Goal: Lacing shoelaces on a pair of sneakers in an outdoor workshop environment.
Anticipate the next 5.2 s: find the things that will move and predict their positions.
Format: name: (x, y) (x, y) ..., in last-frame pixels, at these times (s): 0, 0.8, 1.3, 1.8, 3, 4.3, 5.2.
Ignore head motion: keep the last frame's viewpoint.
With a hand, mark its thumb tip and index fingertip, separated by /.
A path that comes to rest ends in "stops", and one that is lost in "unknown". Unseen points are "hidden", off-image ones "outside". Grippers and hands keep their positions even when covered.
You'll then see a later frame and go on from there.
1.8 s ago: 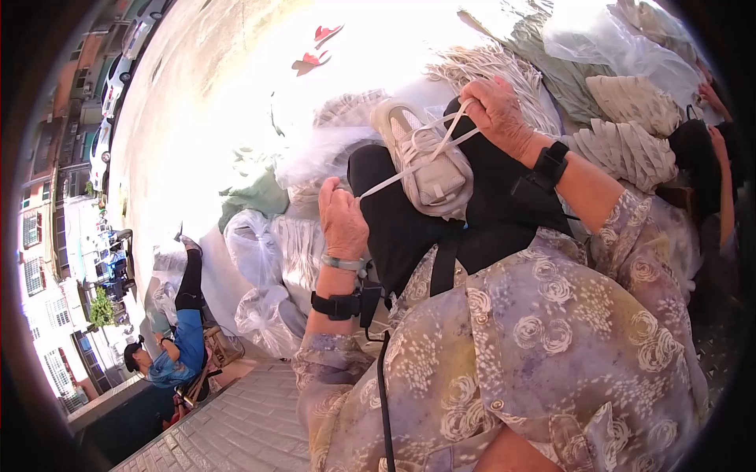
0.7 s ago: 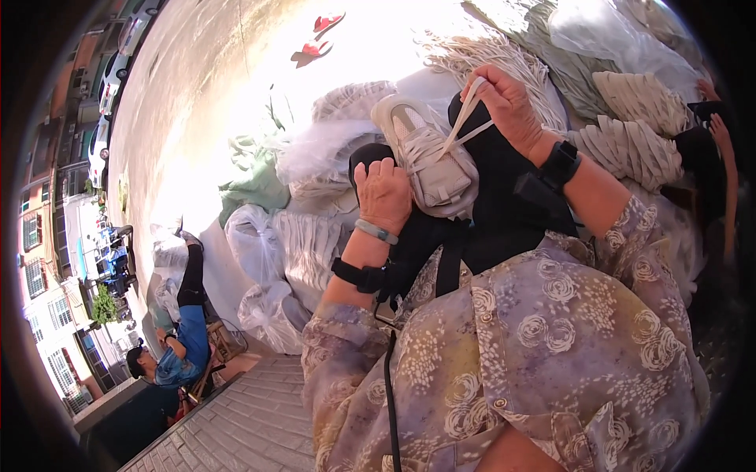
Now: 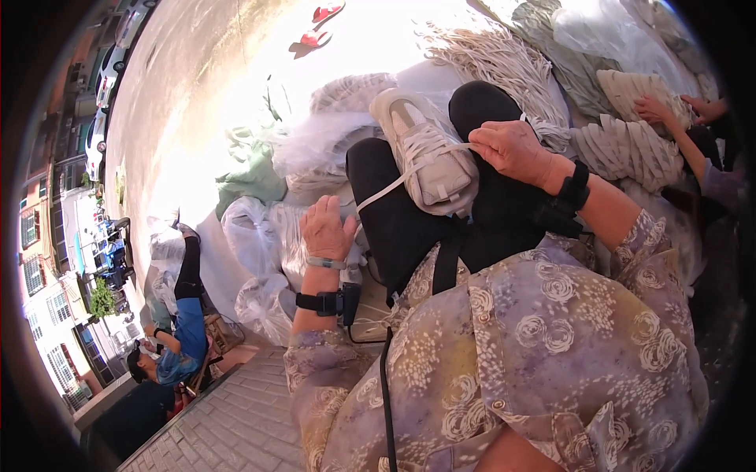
left hand: (347, 217)/(339, 202) (416, 176)/(418, 150) (400, 197)/(404, 176) (369, 200)/(370, 198) (303, 239)/(307, 246) (439, 174)/(442, 146) (414, 171)/(415, 169)
right hand: (478, 150)/(478, 142) (487, 147)/(485, 139) (491, 146)/(488, 140) (503, 143)/(498, 139) (608, 70)/(614, 82) (454, 132)/(457, 137) (451, 142)/(463, 144)

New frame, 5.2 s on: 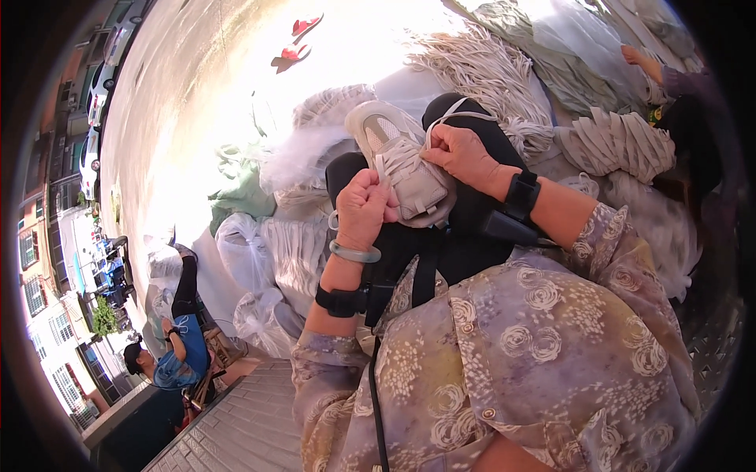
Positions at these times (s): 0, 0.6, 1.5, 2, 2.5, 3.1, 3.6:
left hand: (388, 186)/(390, 184) (374, 184)/(376, 187) (387, 177)/(387, 183) (406, 200)/(385, 183) (389, 193)/(387, 179) (398, 196)/(390, 185) (369, 181)/(364, 182)
right hand: (424, 153)/(437, 154) (424, 190)/(420, 188) (417, 189)/(406, 181) (412, 186)/(402, 175) (400, 184)/(405, 181) (539, 158)/(547, 162) (542, 170)/(542, 166)

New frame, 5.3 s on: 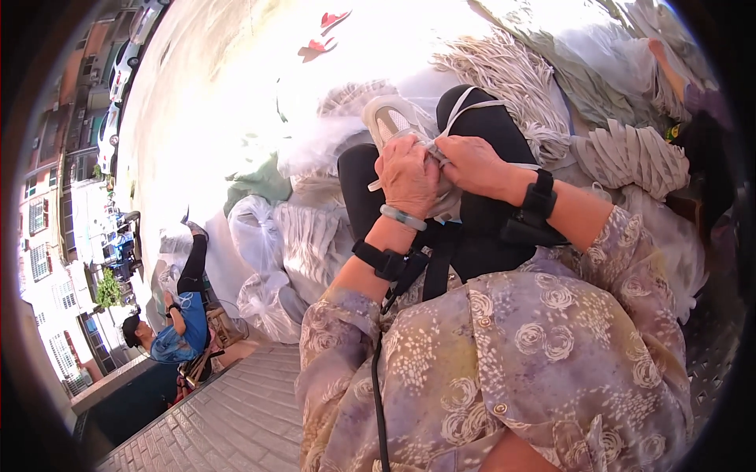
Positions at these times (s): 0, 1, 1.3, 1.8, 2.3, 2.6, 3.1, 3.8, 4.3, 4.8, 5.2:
white shoelace: (429, 149) (414, 161) (412, 164) (417, 162) (415, 165) (418, 162) (418, 164) (418, 157) stops
left hand: (430, 161)/(424, 155) (308, 265)/(306, 262) (339, 248)/(330, 242) (386, 209)/(380, 205) (340, 250)/(338, 251) (320, 272)/(318, 273) (399, 236)/(401, 247) (392, 199)/(398, 205) (371, 171)/(376, 171) (365, 219)/(368, 225) (278, 250)/(279, 252)
right hand: (446, 163)/(446, 156) (456, 171)/(451, 146) (453, 172)/(448, 146) (514, 165)/(514, 157) (591, 156)/(584, 144) (606, 159)/(604, 152) (488, 171)/(492, 187) (452, 140)/(450, 148) (451, 143)/(448, 143) (452, 143)/(449, 144) (572, 130)/(569, 128)

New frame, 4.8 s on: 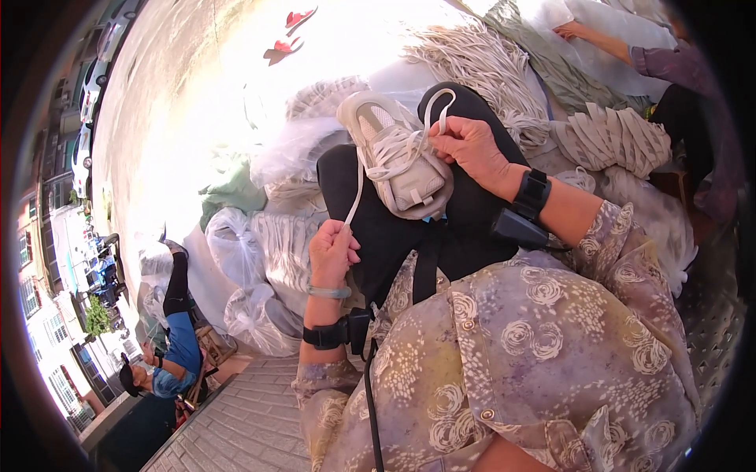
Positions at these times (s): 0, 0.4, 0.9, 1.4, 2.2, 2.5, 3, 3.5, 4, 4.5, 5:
left hand: (348, 226)/(351, 233) (260, 266)/(261, 268) (262, 292)/(262, 296) (306, 251)/(312, 264) (418, 196)/(412, 196) (418, 197)/(411, 197) (371, 185)/(378, 189) (361, 175)/(364, 178) (373, 164)/(374, 167) (376, 166)/(374, 166) (379, 169)/(374, 164)
right hand: (433, 139)/(430, 140) (556, 117)/(553, 116) (619, 115)/(619, 114) (531, 129)/(533, 130) (428, 138)/(426, 137) (429, 140)/(427, 143) (428, 146)/(431, 141) (438, 140)/(447, 138) (415, 179)/(416, 186) stops

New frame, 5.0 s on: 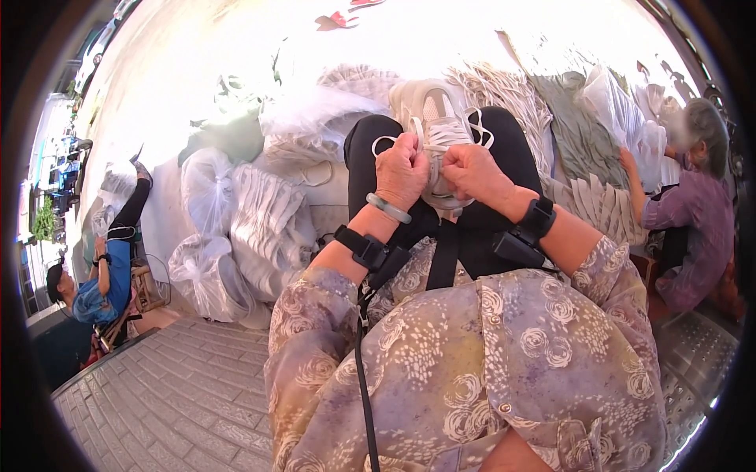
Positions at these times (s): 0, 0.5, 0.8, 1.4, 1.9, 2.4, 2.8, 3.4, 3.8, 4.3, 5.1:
left hand: (418, 152)/(415, 145) (418, 151)/(414, 143) (423, 152)/(412, 141) (427, 174)/(417, 146) (411, 170)/(418, 152) (413, 170)/(417, 152) (419, 177)/(420, 160) (411, 151)/(408, 147) (448, 159)/(449, 152) (455, 159)/(454, 149) (298, 216)/(295, 215)
right hand: (447, 171)/(451, 177) (446, 169)/(449, 177) (444, 168)/(448, 176) (437, 154)/(441, 162) (427, 163)/(430, 157) (447, 172)/(448, 164) (578, 203)/(580, 204) (484, 175)/(487, 149) (462, 171)/(465, 149) (464, 160)/(464, 157) (469, 167)/(473, 132)

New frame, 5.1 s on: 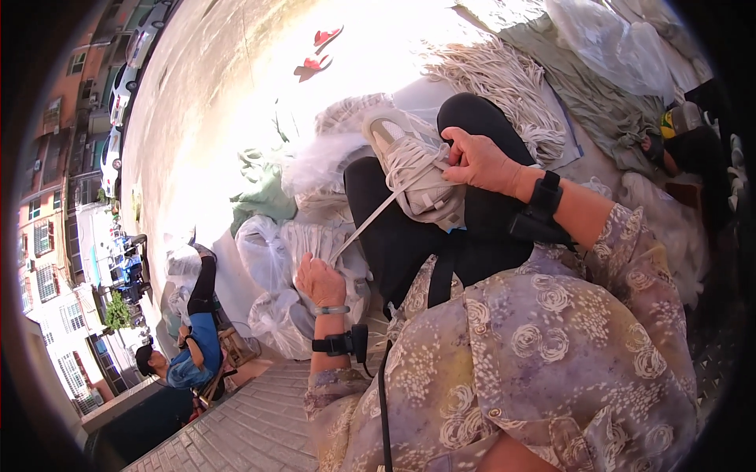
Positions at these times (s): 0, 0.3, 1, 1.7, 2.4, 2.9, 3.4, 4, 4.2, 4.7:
left hand: (330, 263)/(328, 263) (358, 247)/(350, 243) (380, 229)/(379, 229) (420, 211)/(419, 205) (433, 182)/(431, 180) (434, 181)/(430, 181) (430, 179)/(428, 174) (427, 180)/(424, 183) (405, 227)/(400, 231) (388, 216)/(384, 206)
right hand: (450, 175)/(443, 139) (447, 178)/(446, 143) (489, 134)/(483, 127) (483, 164)/(492, 180) (445, 156)/(446, 157) (440, 159)/(443, 159) (443, 175)/(447, 171) (444, 178)/(444, 168) (451, 177)/(453, 160) (451, 159)/(451, 152)

